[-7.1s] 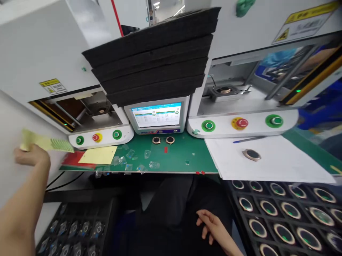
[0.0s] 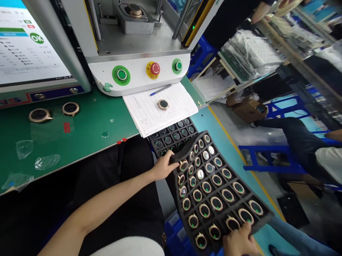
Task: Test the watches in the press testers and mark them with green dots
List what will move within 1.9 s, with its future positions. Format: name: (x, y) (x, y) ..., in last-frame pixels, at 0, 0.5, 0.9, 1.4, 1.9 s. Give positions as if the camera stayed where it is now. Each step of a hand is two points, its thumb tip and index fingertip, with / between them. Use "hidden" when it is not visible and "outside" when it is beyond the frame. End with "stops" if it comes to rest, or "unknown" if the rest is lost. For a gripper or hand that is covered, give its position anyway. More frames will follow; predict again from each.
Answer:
black foam tray of gold watches: (214, 192) (192, 160) (187, 157) (188, 158) (191, 160)
left hand: (179, 165)/(174, 161) (156, 131)/(156, 129) (152, 132)/(150, 129) (110, 168)/(109, 158) (132, 189)/(134, 186)

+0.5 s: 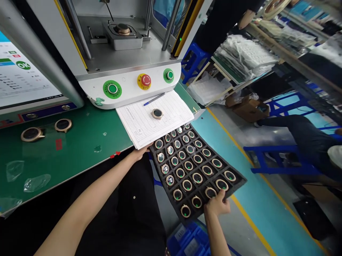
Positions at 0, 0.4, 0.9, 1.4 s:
left hand: (153, 140)/(153, 138) (149, 142)/(148, 138) (105, 184)/(104, 173) (129, 206)/(132, 201)

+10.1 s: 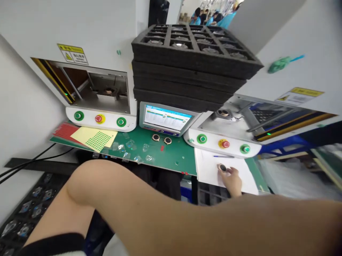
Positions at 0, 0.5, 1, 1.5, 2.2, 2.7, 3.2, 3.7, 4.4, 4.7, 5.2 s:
gold-rimmed watch: hidden hidden (225, 162) (200, 180) (197, 184) (194, 181) (196, 184) (203, 187) (204, 184) (205, 183) (209, 182)

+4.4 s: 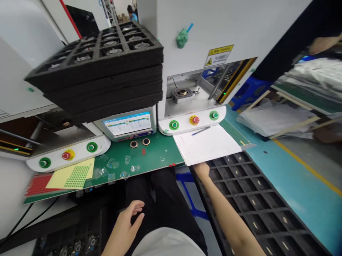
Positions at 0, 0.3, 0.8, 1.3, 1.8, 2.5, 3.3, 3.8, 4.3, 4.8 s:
gold-rimmed watch: (134, 144) (134, 144) (134, 147) (135, 159) (139, 202) (141, 208) (139, 204) (121, 183) (118, 187) (98, 196)
small red sticker: hidden hidden hidden hidden hidden hidden (148, 204) (144, 215) (109, 224) (81, 231)
clear protective film: (124, 174) (124, 174) (124, 174) (124, 174) (124, 174) (124, 174) (124, 174) (124, 174) (124, 174) (133, 172)
left hand: (141, 213)/(144, 206) (134, 176)/(137, 174) (138, 146)/(137, 143) (129, 154)/(138, 155) (140, 202)/(143, 195) (142, 214)/(147, 203) (141, 211)/(144, 198) (126, 188)/(126, 175) (120, 195)/(121, 181) (107, 191)/(109, 192)
right hand: (191, 162)/(195, 160) (191, 165)/(194, 165) (192, 198)/(189, 198) (178, 189)/(174, 188) (149, 203)/(150, 204) (151, 212)/(156, 216) (159, 209)/(155, 220) (150, 218)/(152, 234) (121, 228)/(128, 216) (137, 176)/(134, 174)

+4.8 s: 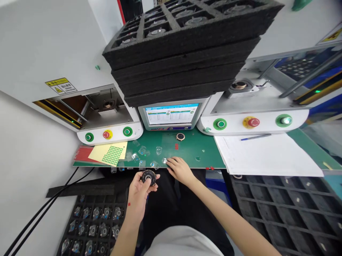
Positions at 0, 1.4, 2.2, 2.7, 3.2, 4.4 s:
gold-rimmed watch: (149, 178) (174, 185) (265, 192) (254, 183) (248, 190) (248, 190)
gold-rimmed watch: (181, 137) (181, 137) (181, 137) (181, 137) (180, 134) (189, 202)
small red sticker: (129, 204) (155, 216) (187, 203) (178, 200) (152, 207) (160, 238)
clear protective film: (166, 161) (176, 191) hidden hidden hidden hidden
left hand: (152, 175)/(150, 176) (170, 178)/(176, 176) (208, 182)/(205, 181) (199, 181)/(196, 181) (172, 182)/(174, 181) (194, 207)/(198, 203)
right hand: (169, 166)/(166, 164) (183, 205)/(177, 201) (255, 183)/(255, 185) (250, 183)/(253, 184) (180, 137)/(182, 133) (205, 208)/(215, 209)

